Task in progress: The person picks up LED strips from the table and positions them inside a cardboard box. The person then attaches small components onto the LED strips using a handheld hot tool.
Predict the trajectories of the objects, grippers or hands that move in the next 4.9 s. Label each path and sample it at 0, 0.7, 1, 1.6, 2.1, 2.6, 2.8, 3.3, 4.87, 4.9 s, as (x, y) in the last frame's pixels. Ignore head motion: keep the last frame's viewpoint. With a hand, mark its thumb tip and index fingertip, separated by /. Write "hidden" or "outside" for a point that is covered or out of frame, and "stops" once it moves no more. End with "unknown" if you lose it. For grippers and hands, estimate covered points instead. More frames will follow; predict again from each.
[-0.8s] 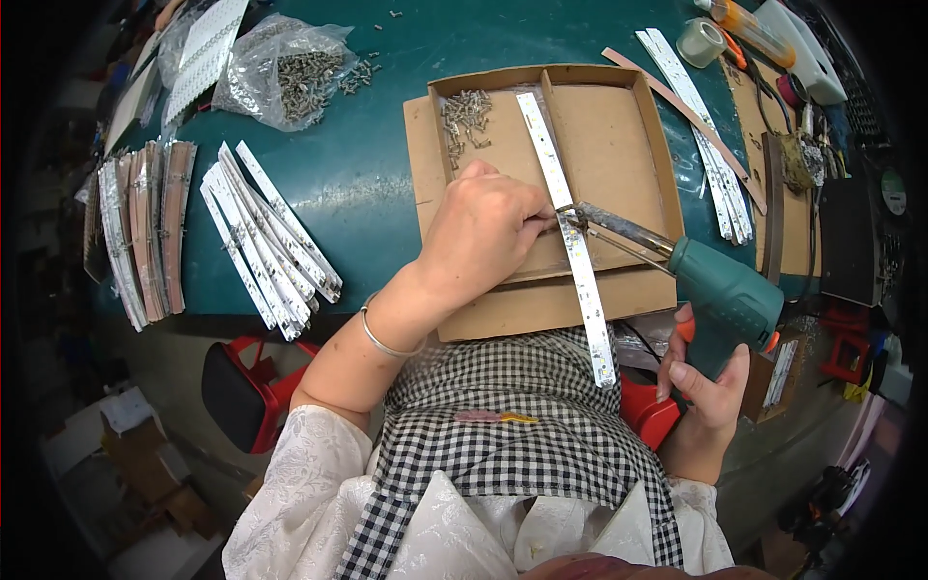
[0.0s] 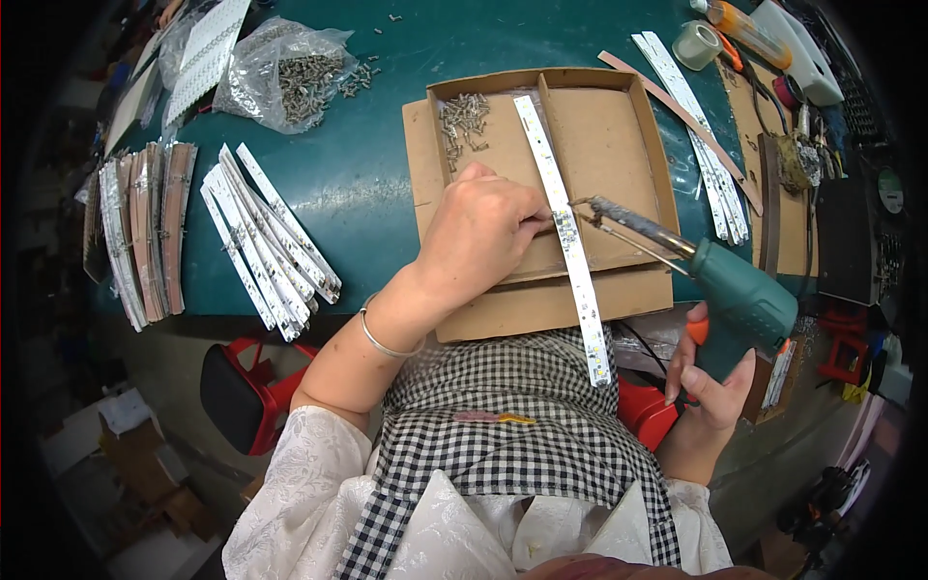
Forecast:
green soldering gun: (737, 294) (760, 284) (786, 274) (760, 152) (746, 145) (811, 219) (767, 240) (728, 259) (745, 266) (751, 264)
white LED strip: (566, 229) (565, 230) (564, 226) (572, 238) (561, 226) (303, 203) (221, 242) (249, 237) hidden hidden
white LED strip with copper-colored back: (692, 123) (692, 123) (692, 123) (692, 123) (680, 109) (737, 111) (632, 182) (566, 229) (570, 231) (572, 233)
left hand: (541, 220)/(545, 215) (542, 221)/(545, 215) (540, 218)/(545, 212) (526, 274)/(545, 257) (581, 347)/(597, 329) (392, 333)/(401, 303) (298, 292)/(306, 274) (277, 284)/(287, 264) (528, 150)/(519, 145) (539, 167)/(532, 157)
right hand: (691, 365)/(705, 301) (711, 361)/(715, 281) (736, 345)/(745, 261) (756, 191)/(780, 157) (754, 183)/(770, 150) (751, 248)/(782, 213) (691, 296)/(733, 230) (641, 313)/(690, 251) (667, 293)/(715, 247) (665, 294)/(716, 244)

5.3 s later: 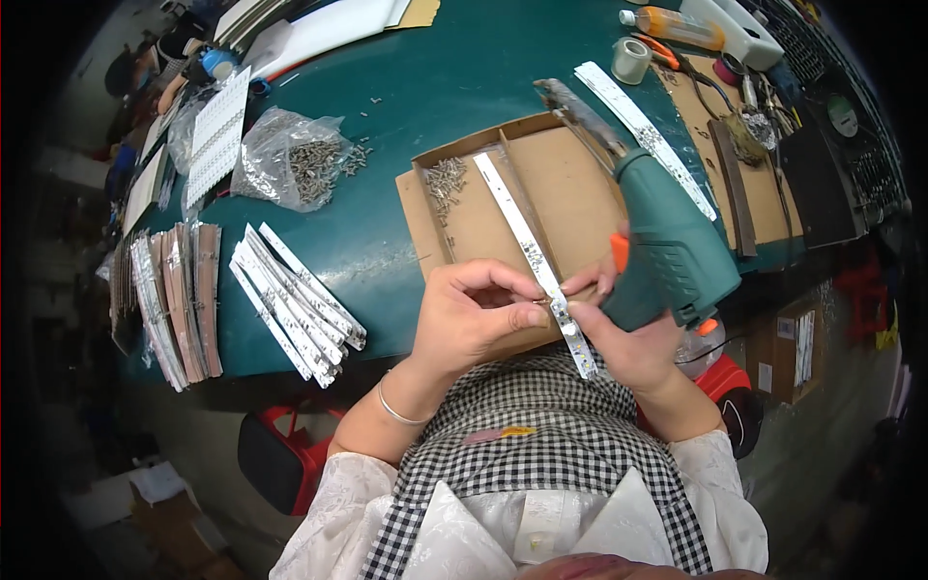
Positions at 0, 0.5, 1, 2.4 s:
green soldering gun: (667, 239) (659, 247) (638, 243) (603, 234)
left hand: (541, 312)/(529, 293) (549, 314)/(545, 299) (524, 275)/(522, 267) (515, 250)/(519, 239)
right hand: (569, 314)/(607, 224) (562, 313)/(586, 236) (568, 294)/(579, 274) (571, 288)/(578, 262)

